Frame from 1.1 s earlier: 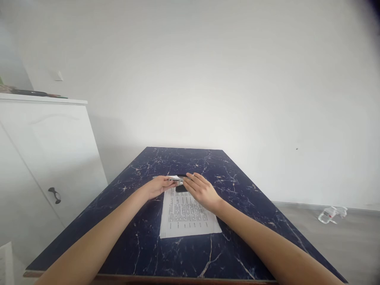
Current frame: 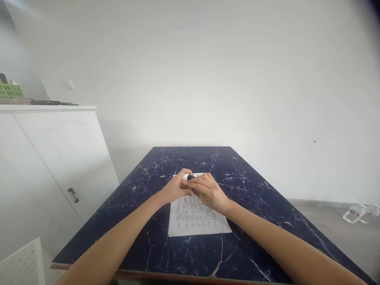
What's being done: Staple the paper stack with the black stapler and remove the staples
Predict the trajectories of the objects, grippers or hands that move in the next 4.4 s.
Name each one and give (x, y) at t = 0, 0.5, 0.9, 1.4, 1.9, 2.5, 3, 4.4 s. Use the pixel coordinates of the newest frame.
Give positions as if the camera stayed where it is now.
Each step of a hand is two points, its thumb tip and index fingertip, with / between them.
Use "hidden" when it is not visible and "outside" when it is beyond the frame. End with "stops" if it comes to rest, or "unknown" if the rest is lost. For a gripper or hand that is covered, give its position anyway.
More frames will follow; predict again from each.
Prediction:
black stapler with orange button: (190, 180) (198, 185) (198, 185) (196, 184) (196, 184) (196, 183) (196, 183) (212, 174)
small strip of staples: (163, 176) (164, 175) (170, 172) (179, 174) hidden hidden hidden hidden
left hand: (195, 193)/(193, 176) (164, 178)/(164, 177) (171, 174)/(170, 175) (181, 174)/(181, 171) (179, 173)/(180, 172) (184, 182)/(185, 180) (184, 182)/(185, 180) (184, 183)/(177, 177)
right hand: (194, 190)/(187, 186) (230, 173)/(232, 173) (225, 162)/(224, 159) (197, 189)/(194, 179) (198, 190)/(194, 180) (199, 190)/(195, 181) (198, 190)/(196, 181) (211, 178)/(211, 172)

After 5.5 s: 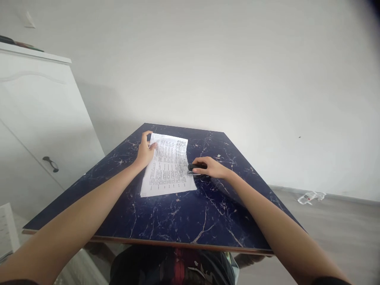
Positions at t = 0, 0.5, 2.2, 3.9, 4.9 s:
black stapler with orange button: (197, 169) (191, 169) (178, 169) (155, 180) (190, 180)
stack of printed paper: (169, 166) (166, 165) (176, 176) (143, 187) (182, 188)
left hand: (155, 145)/(152, 134) (155, 144)/(153, 134) (166, 157)/(161, 143) (128, 137)/(132, 137) (169, 175)/(174, 165)
right hand: (193, 169)/(193, 169) (191, 160)/(188, 167) (179, 175)/(176, 164) (140, 156)/(142, 148) (188, 183)/(191, 175)

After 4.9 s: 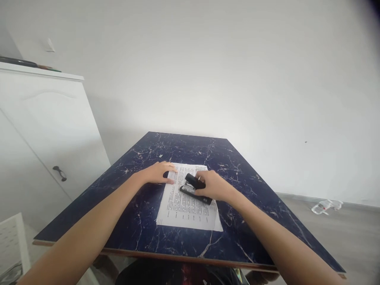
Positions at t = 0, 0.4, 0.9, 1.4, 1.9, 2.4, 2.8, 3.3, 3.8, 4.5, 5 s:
black stapler with orange button: (195, 188) (193, 170) (192, 171) (193, 171) (192, 171) (193, 171) (187, 166) (195, 166) (193, 171) (190, 170) (193, 174)
left hand: (174, 183)/(178, 173) (175, 181)/(177, 172) (176, 180)/(178, 169) (176, 181)/(178, 170) (176, 181)/(178, 170) (177, 164)/(178, 158) (175, 160)/(179, 163) (170, 156)/(172, 157) (189, 174)/(189, 177) (191, 178)/(187, 184) (168, 156)/(167, 161)
right hand: (194, 192)/(196, 184) (196, 172)/(192, 164) (206, 171)/(198, 164) (205, 169)/(198, 165) (204, 169)/(197, 165) (195, 172)/(195, 167) (196, 173)/(187, 172) (196, 169)/(194, 164) (192, 173)/(192, 165) (192, 179)/(187, 177) (207, 162)/(206, 161)

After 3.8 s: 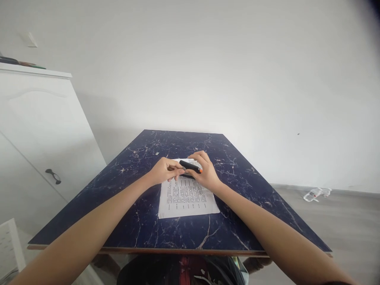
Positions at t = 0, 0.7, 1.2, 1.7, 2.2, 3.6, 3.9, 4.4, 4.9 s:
small strip of staples: hidden hidden (200, 154) (215, 156) (218, 153) (217, 160) stops
left hand: (185, 170)/(185, 174) (187, 174)/(184, 180) (164, 153)/(163, 159) (161, 159)/(163, 156) (155, 160)/(159, 158) (175, 163)/(176, 162) (177, 169)/(179, 168) (175, 162)/(176, 161) (177, 165)/(178, 166)
right hand: (188, 169)/(188, 161) (188, 175)/(183, 173) (203, 157)/(202, 157) (217, 158)/(215, 159) (219, 156)/(217, 156) (189, 168)/(188, 163) (188, 174)/(187, 167) stops

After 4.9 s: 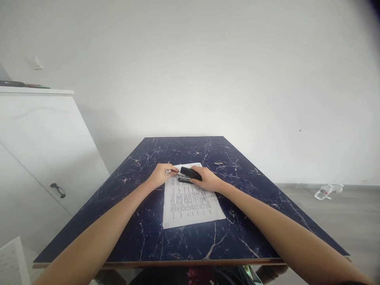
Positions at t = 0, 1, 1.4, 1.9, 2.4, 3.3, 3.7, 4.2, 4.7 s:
black stapler with orange button: (189, 175) (190, 175) (190, 175) (190, 175) (191, 175) (211, 162) (211, 163) (207, 176) (201, 177)
stack of printed paper: (191, 197) (191, 197) (191, 197) (191, 197) (191, 197) (190, 194) (178, 185) (173, 176) (172, 176)
left hand: (178, 172)/(179, 172) (176, 171)/(177, 170) (178, 176)/(179, 175) (178, 177)/(179, 176) (173, 179)/(178, 174) (173, 174)/(164, 171) (166, 163)/(166, 163) (158, 157)/(159, 153) (158, 157)/(159, 154)
right hand: (191, 180)/(188, 173) (191, 180)/(188, 173) (191, 180)/(189, 174) (191, 180)/(188, 174) (191, 179)/(189, 173) (211, 165)/(212, 162) (211, 167)/(211, 163) (207, 180)/(204, 176) (198, 165)/(200, 176)

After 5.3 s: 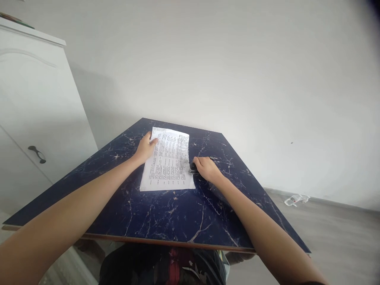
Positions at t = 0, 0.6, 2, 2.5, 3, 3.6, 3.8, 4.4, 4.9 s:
black stapler with orange button: (194, 167) (193, 167) (192, 169) (192, 169) (189, 170) (203, 159) (185, 172) (222, 192) (225, 192)
stack of printed paper: (169, 160) (168, 160) (168, 160) (168, 160) (168, 160) (168, 169) (170, 170) (205, 184) (206, 183)
left hand: (157, 139)/(158, 136) (156, 139)/(157, 136) (154, 140)/(156, 137) (155, 140)/(156, 137) (155, 140)/(156, 137) (157, 151)/(155, 150) (159, 154)/(156, 151) (159, 145)/(155, 149) (158, 145)/(156, 150)
right hand: (195, 157)/(196, 169) (194, 158)/(195, 169) (194, 159)/(196, 169) (195, 159)/(196, 168) (190, 162)/(193, 170) (199, 158)/(202, 159) (184, 171)/(185, 168) (216, 187)/(217, 183) (242, 161)/(239, 161)

